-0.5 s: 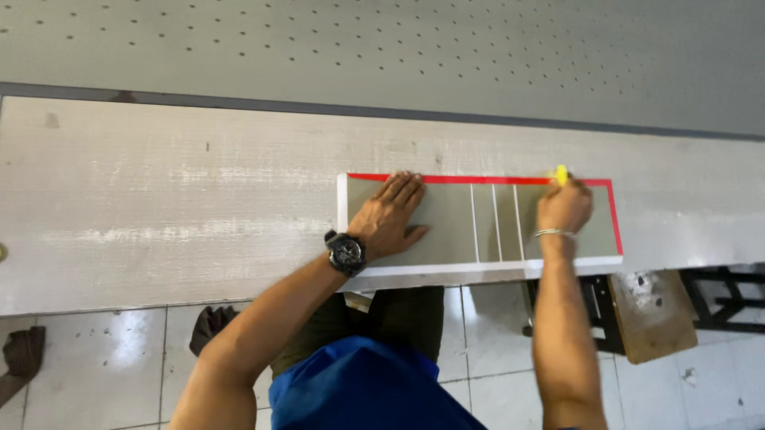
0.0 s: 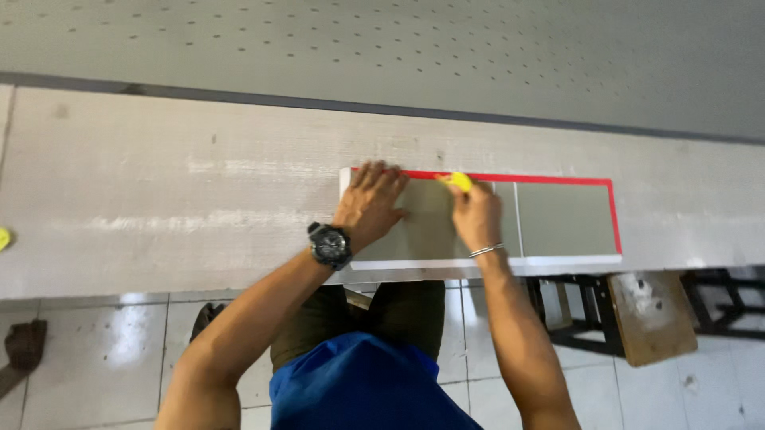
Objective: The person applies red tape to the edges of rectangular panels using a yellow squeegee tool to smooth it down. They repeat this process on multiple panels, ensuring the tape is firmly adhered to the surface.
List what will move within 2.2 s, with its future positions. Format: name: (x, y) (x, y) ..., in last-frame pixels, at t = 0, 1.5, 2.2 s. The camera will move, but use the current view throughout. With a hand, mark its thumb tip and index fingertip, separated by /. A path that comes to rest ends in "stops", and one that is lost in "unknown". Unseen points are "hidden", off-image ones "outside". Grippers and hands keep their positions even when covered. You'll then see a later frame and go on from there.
yellow squeegee: (458, 182) (381, 167) (637, 222)
left hand: (403, 212)/(405, 176) (371, 218)/(342, 150) (469, 240)/(463, 177)
right hand: (452, 184)/(451, 177) (379, 171)/(383, 164) (630, 219)/(633, 223)

